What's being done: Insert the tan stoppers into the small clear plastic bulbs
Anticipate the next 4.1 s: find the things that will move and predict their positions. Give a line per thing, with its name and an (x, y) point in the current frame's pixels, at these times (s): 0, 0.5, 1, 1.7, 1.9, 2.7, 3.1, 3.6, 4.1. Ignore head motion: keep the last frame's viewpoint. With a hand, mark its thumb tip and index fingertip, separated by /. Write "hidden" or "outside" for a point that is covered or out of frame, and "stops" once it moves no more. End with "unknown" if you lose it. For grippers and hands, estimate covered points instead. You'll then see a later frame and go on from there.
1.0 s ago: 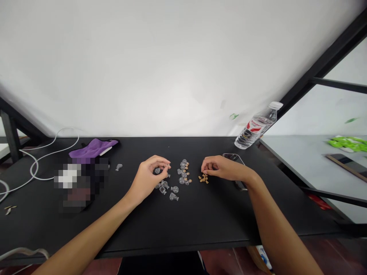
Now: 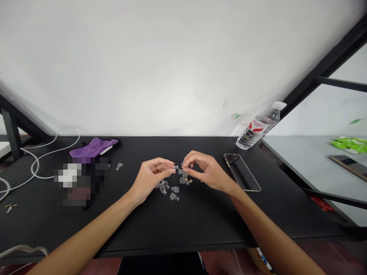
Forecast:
small clear plastic bulb: (175, 167) (176, 169) (177, 169) (177, 175) (176, 174) (176, 174) hidden hidden hidden
tan stopper: hidden hidden hidden hidden hidden (195, 166) (180, 170) stops
right hand: (185, 169)/(184, 169) (181, 170)/(183, 169) (183, 166)/(184, 164) (184, 170)/(184, 170) (199, 163)/(200, 166) (195, 166)/(196, 166) (180, 173)/(180, 168) (180, 173)/(180, 166) (180, 170)/(179, 162)

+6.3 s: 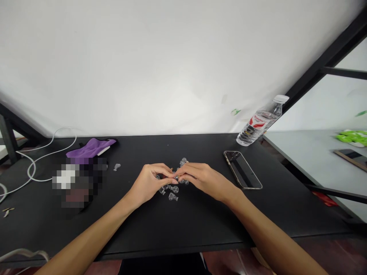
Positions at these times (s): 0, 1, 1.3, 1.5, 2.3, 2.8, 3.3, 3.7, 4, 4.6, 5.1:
small clear plastic bulb: hidden hidden hidden hidden (177, 178) (174, 168) (174, 167) (173, 166) (173, 168) (176, 170) (177, 171)
tan stopper: hidden hidden hidden hidden (203, 172) (181, 168) (178, 167) (176, 166) (177, 167) (180, 168) (183, 168)
left hand: (181, 180)/(179, 179) (178, 176)/(177, 174) (174, 177)/(176, 167) (175, 190)/(178, 188) (176, 180)/(181, 177) (173, 170)/(172, 166) (172, 169)/(174, 165) (172, 168)/(173, 164) (172, 170)/(172, 165) (170, 172)/(170, 167) (168, 189)/(170, 185)
right hand: (181, 176)/(174, 179) (179, 173)/(179, 173) (179, 176)/(180, 176) (178, 180)/(178, 180) (202, 174)/(203, 174) (183, 172)/(182, 169) (180, 171)/(179, 167) (180, 167)/(177, 169) (179, 166)/(179, 168) (181, 167)/(181, 169) (185, 167)/(187, 169)

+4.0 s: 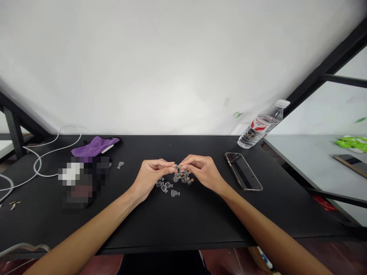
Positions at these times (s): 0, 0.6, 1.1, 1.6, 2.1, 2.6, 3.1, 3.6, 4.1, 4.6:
small clear plastic bulb: hidden hidden hidden (168, 185) (175, 180) (179, 173) (178, 172) (177, 170) (179, 168) (178, 179)
tan stopper: hidden hidden hidden (204, 180) (193, 174) (184, 173) (182, 172) (181, 169) (183, 166) (183, 179)
left hand: (175, 168)/(175, 164) (173, 171)/(173, 166) (171, 187)/(173, 184) (168, 187)/(170, 188) (176, 183)/(177, 181) (180, 177)/(178, 173) (180, 177)/(178, 173) (179, 174)/(177, 173) (176, 171)/(174, 167) (166, 193)/(168, 186)
right hand: (182, 165)/(181, 167) (184, 166)/(183, 168) (187, 166)/(188, 169) (204, 182)/(205, 180) (193, 176)/(194, 176) (185, 177)/(184, 175) (183, 172)/(183, 173) (181, 168)/(182, 172) (184, 168)/(184, 166) (184, 181)/(185, 180)

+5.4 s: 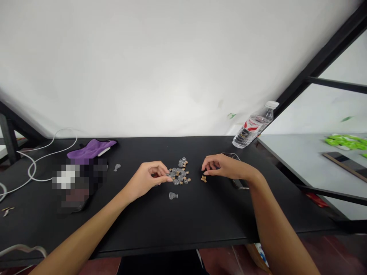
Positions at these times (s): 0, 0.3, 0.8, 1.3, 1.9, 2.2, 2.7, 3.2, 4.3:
small clear plastic bulb: hidden hidden hidden hidden hidden hidden hidden (158, 180) (173, 169)
tan stopper: hidden (205, 177) (185, 169) (178, 172) (178, 171) (177, 170) (176, 170) (180, 173) hidden
left hand: (174, 179)/(168, 176) (171, 171)/(169, 169) (173, 171)/(173, 168) (176, 174)/(175, 173) (175, 173)/(173, 171) (174, 173)/(172, 169) (173, 174)/(173, 168) (158, 177)/(160, 177) (173, 171)/(173, 167)
right hand: (204, 174)/(204, 172) (204, 179)/(207, 179) (185, 171)/(186, 168) (178, 174)/(177, 166) (177, 173)/(179, 172) (177, 171)/(178, 172) (176, 171)/(177, 172) (180, 173)/(183, 174) (190, 170)/(189, 169)

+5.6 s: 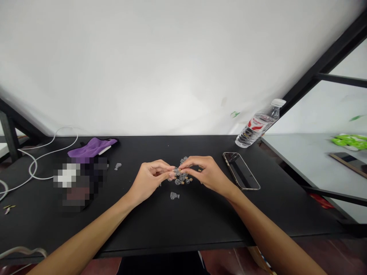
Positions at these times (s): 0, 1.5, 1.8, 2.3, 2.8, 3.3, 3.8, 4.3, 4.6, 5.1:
small clear plastic bulb: (174, 196) (174, 196) (175, 188) (177, 174) (176, 174) (178, 175) (179, 178) hidden hidden hidden
small clear plastic bulb: hidden hidden hidden hidden hidden hidden (159, 183) (169, 172) (170, 164) (175, 169)
tan stopper: hidden (201, 182) (194, 177) (182, 174) (181, 174) (181, 174) (183, 177) hidden hidden hidden
tan stopper: hidden hidden hidden hidden hidden hidden hidden (200, 170) (193, 166) (180, 170)
left hand: (177, 173)/(177, 170) (177, 203)/(179, 194) (176, 191)/(178, 189) (179, 178)/(177, 172) (179, 179)/(174, 176) (179, 180)/(176, 177) (164, 190)/(159, 180) (173, 173)/(170, 171) (170, 166)/(170, 160) (175, 170)/(175, 166)
right hand: (181, 170)/(180, 170) (202, 183)/(203, 183) (196, 181)/(196, 179) (184, 178)/(183, 175) (182, 175)/(182, 174) (180, 174)/(181, 169) (183, 178)/(183, 175) (199, 171)/(202, 171) (194, 169)/(193, 167) (182, 173)/(182, 169)

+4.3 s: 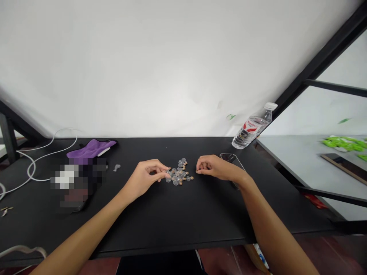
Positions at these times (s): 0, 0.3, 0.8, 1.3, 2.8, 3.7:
small clear plastic bulb: (168, 173) (168, 165) (173, 169) (173, 171) hidden hidden
tan stopper: (197, 171) (191, 166) (178, 171) (177, 171) hidden hidden
left hand: (171, 174)/(169, 171) (169, 166)/(169, 161) (173, 171)/(173, 166) (174, 174)/(173, 171) (155, 189)/(159, 178) (68, 175)/(61, 168)
right hand: (196, 172)/(200, 172) (192, 170)/(191, 167) (180, 174)/(180, 170) (178, 173)/(178, 175) (188, 191)/(192, 168) (194, 189)/(191, 173)

